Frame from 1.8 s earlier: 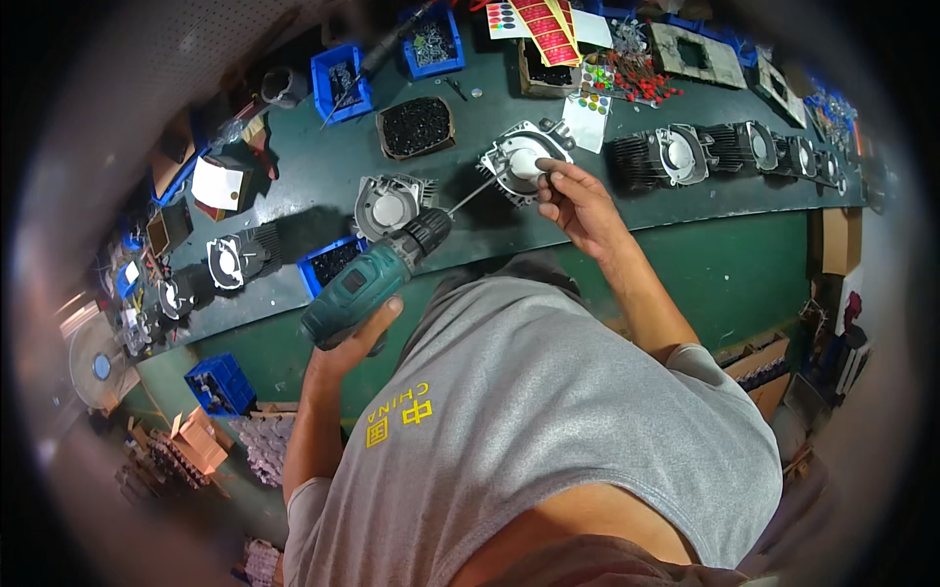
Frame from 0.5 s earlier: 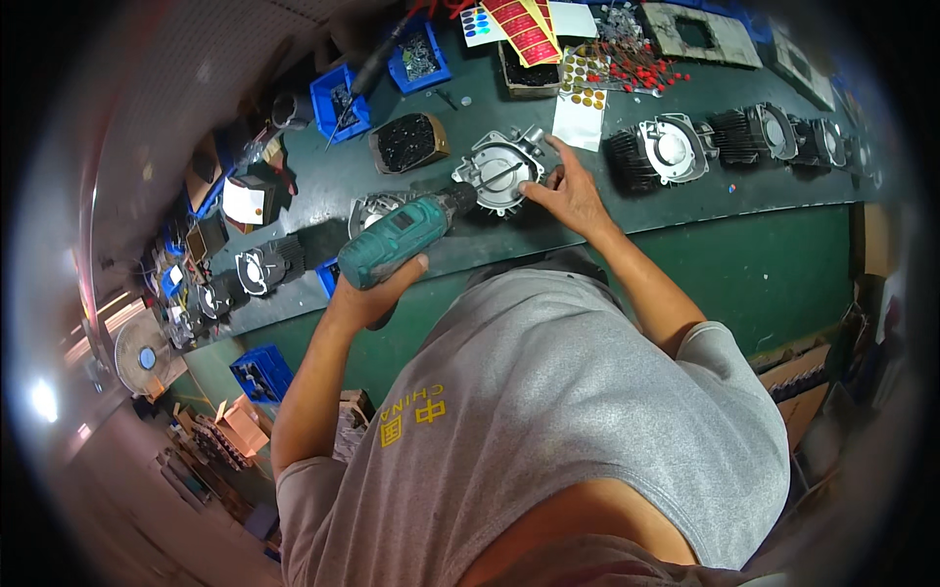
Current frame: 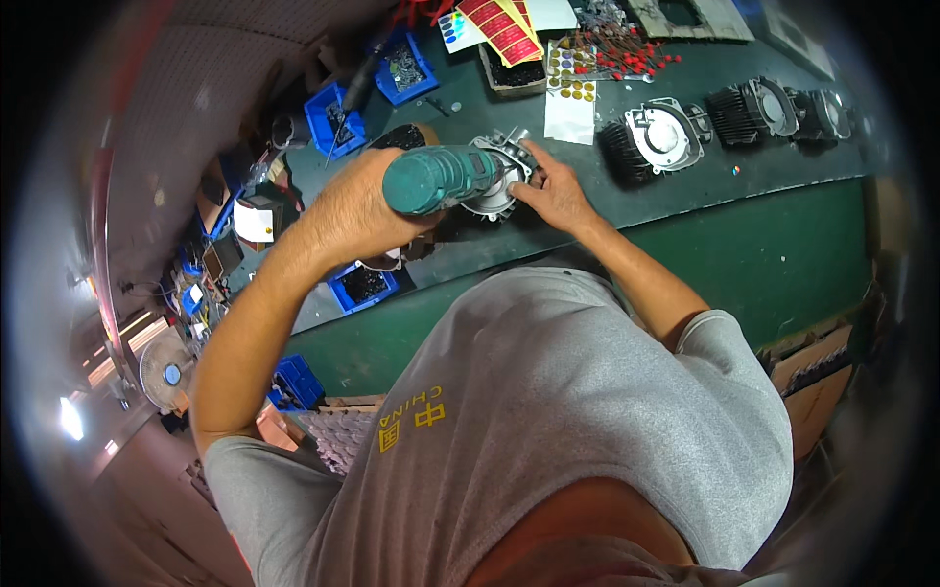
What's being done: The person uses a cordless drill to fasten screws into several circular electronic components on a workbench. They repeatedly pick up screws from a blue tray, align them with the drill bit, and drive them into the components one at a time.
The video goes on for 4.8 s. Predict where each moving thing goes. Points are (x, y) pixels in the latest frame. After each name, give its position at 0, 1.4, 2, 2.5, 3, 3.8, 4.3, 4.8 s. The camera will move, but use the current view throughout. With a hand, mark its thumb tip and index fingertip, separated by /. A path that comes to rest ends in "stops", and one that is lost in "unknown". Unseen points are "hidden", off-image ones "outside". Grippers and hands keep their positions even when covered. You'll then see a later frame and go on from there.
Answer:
teal cordless drill: (438, 178) (433, 168) (376, 279) (369, 287) (375, 246) (416, 138) (399, 146) (354, 258)
left hand: (440, 218)/(433, 193) (445, 219)/(452, 179) (408, 307)/(403, 281) (398, 309)/(395, 289) (404, 264)/(403, 262) (408, 179)/(418, 149) (405, 187)/(409, 153) (385, 285)/(377, 258)
right hand: (515, 190)/(524, 144) (515, 185)/(520, 143) (545, 175)/(537, 175) (524, 172)/(519, 165) (507, 128)/(510, 120) (501, 127)/(505, 123) (496, 127)/(502, 122) (540, 133)/(540, 129)

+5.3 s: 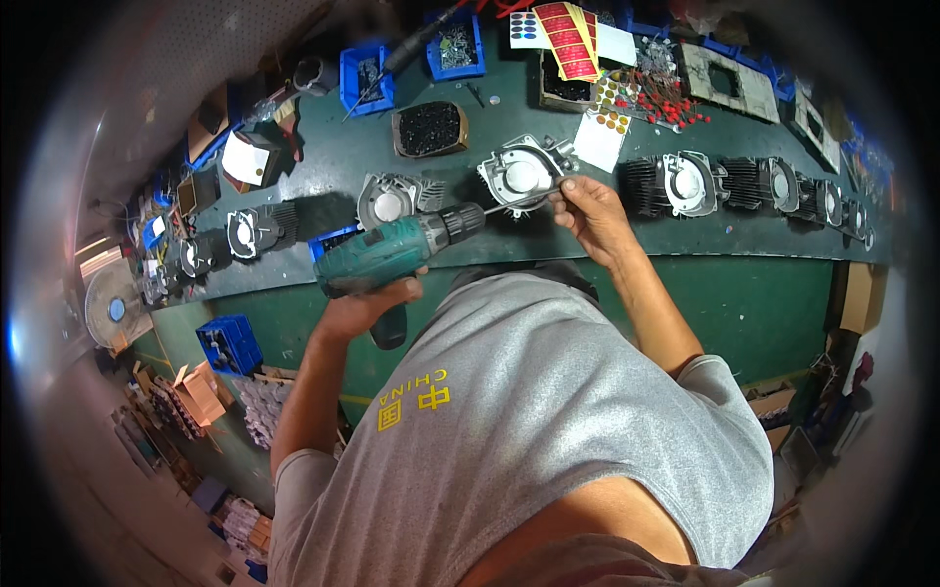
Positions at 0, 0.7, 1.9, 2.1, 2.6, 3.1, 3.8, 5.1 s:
teal cordless drill: (386, 252) (370, 246) (447, 209) (448, 210) (538, 158) (402, 201) (353, 248) (440, 213)
left hand: (416, 286)/(417, 267) (401, 280)/(401, 257) (460, 242)/(456, 221) (459, 244)/(453, 219) (499, 186)/(495, 165) (430, 237)/(427, 211) (381, 281)/(382, 262) (422, 245)/(428, 217)
right hand: (567, 184)/(558, 185) (560, 171)/(552, 177) (562, 128)/(557, 131) (560, 128)/(555, 130) (557, 124)/(550, 127) (579, 133)/(576, 129) (534, 186)/(521, 182) (533, 153)/(538, 131)

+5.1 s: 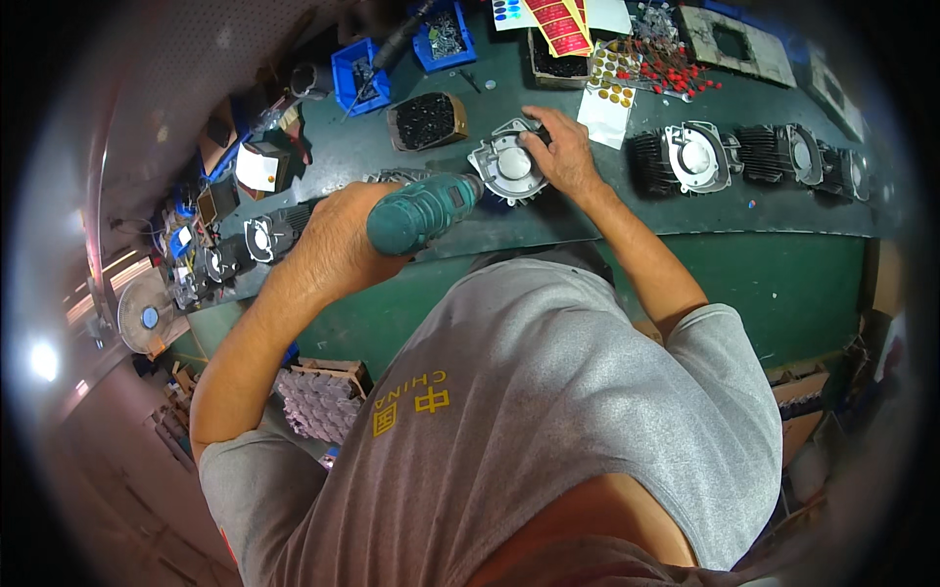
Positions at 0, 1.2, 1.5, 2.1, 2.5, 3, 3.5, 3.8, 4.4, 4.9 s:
teal cordless drill: (420, 211) (350, 198) (321, 280) (320, 317) (326, 299) (347, 291) (362, 309) (349, 289) (347, 250) (355, 264)
left hand: (405, 245)/(409, 217) (374, 243)/(350, 218) (351, 283)/(336, 262) (340, 324)/(333, 308) (348, 308)/(342, 293) (372, 297)/(369, 290) (389, 314)/(386, 306) (377, 293)/(376, 284) (374, 273)/(380, 254) (379, 284)/(378, 265)
right hand: (527, 136)/(530, 113) (532, 130)/(534, 105) (542, 117)/(550, 90) (427, 176)/(424, 162) (442, 167)/(441, 154) (484, 77)/(480, 64) (481, 82)/(482, 72) (467, 58)/(472, 52) (526, 147)/(512, 141) (517, 170)/(504, 170)

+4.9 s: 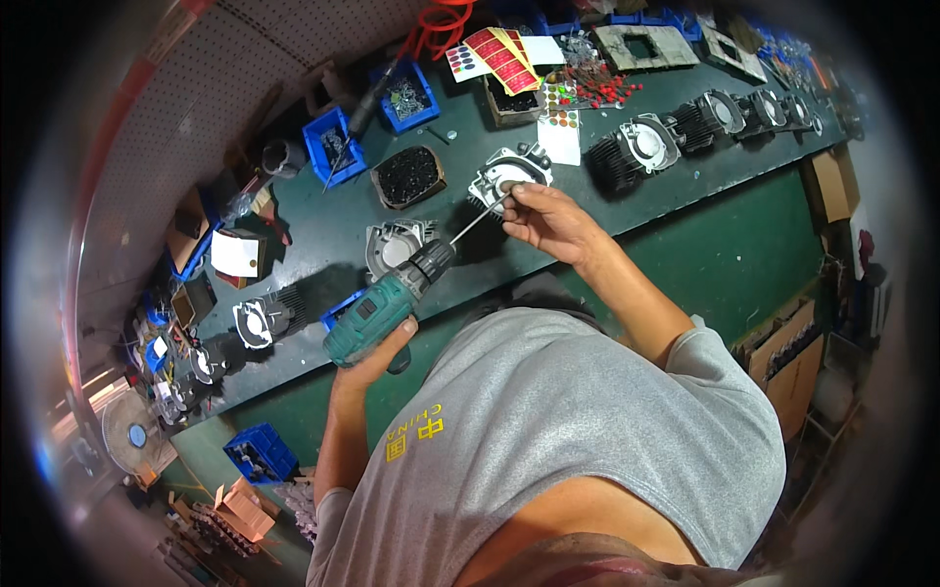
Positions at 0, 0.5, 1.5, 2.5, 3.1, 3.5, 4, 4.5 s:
teal cordless drill: (380, 310) (416, 290) (407, 187) (418, 154) (419, 157) (425, 156) (403, 160) (352, 152)
round finned metal housing: (510, 179) (510, 179) (503, 189) (500, 192) (498, 193) (497, 194) (493, 192) (466, 188)
left hand: (410, 325)/(404, 307) (438, 303)/(430, 282) (428, 217)/(415, 197) (434, 190)/(432, 170) (437, 193)/(436, 181) (442, 193)/(445, 171) (422, 197)/(418, 192) (369, 191)/(356, 209)
right hand: (518, 187)/(506, 190) (483, 184)/(472, 184) (512, 157)/(508, 146) (507, 159)/(503, 149) (506, 162)/(502, 151) (506, 160)/(500, 150) (501, 156)/(495, 149) (467, 145)/(467, 141)

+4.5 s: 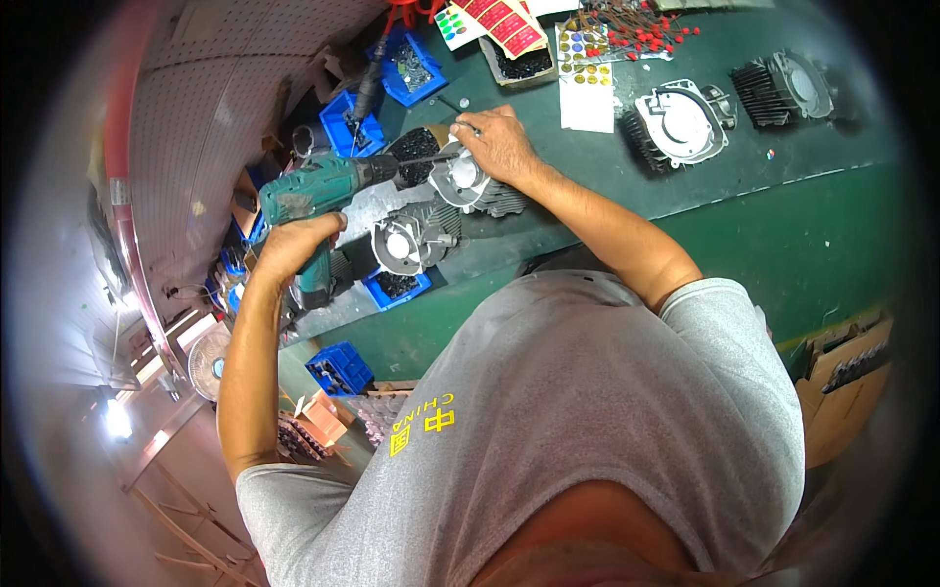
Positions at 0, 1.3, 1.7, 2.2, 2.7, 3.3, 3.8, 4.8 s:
teal cordless drill: (319, 186) (373, 200) (370, 212) (360, 230) (318, 287) (346, 295) (351, 289) (339, 287)
round finned metal housing: (466, 175) (495, 183) stops
left hand: (339, 221)/(334, 235) (381, 240)/(383, 207) (379, 251)/(379, 222) (377, 271)/(373, 237) (354, 310)/(346, 286) (376, 301)/(367, 285) (383, 294)/(372, 282) (368, 292)/(363, 279)
right hand: (457, 132)/(463, 121) (506, 143)/(504, 130) (507, 150)/(510, 120) (514, 147)/(505, 119) (490, 115)/(481, 89) (446, 103)/(450, 101) (449, 102)/(452, 103) (432, 115)/(435, 110)

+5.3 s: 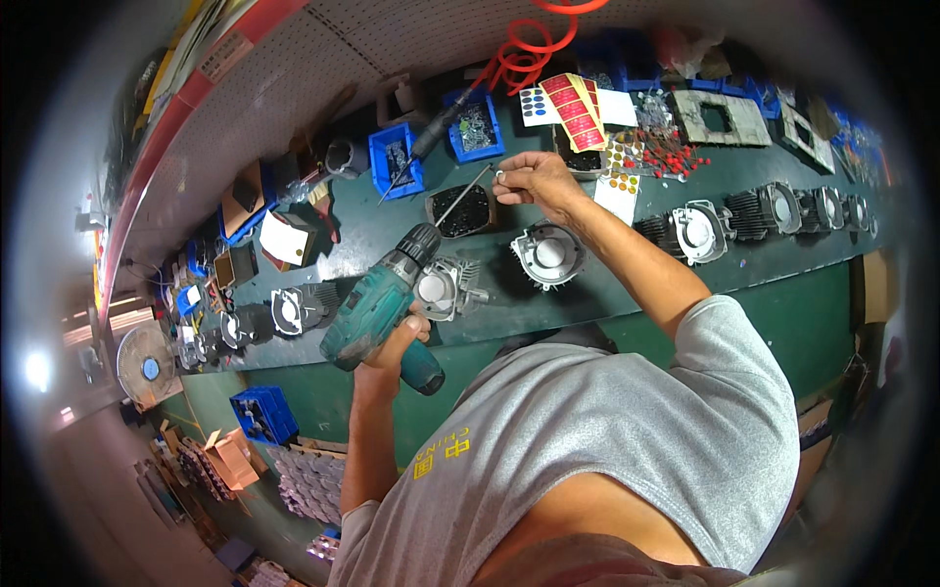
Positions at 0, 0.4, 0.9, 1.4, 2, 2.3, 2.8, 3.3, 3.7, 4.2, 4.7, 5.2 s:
teal cordless drill: (376, 304) (391, 307) (401, 308) (402, 316) (414, 318) (430, 333) (450, 348) (446, 339) (443, 328) (437, 315) stops
small metal screw: (499, 173) (515, 179) (529, 180) (547, 185) (551, 196) (543, 232) hidden hidden hidden hidden hidden hidden
left hand: (416, 320)/(414, 304) (433, 326)/(429, 307) (445, 328)/(442, 310) (445, 337)/(442, 319) (454, 340)/(451, 323) (467, 355)/(460, 336) (480, 363)/(470, 350) (475, 353)/(468, 332) (473, 344)/(468, 321) (467, 329)/(463, 321) (466, 324)/(462, 327) (461, 328)/(458, 331)
right hand: (502, 178)/(501, 170) (519, 184)/(515, 172) (534, 187)/(528, 173) (554, 194)/(546, 180) (560, 198)/(551, 187) (556, 225)/(550, 212) (550, 245)/(545, 239) (542, 247)/(538, 232) (548, 247)/(551, 221) stops

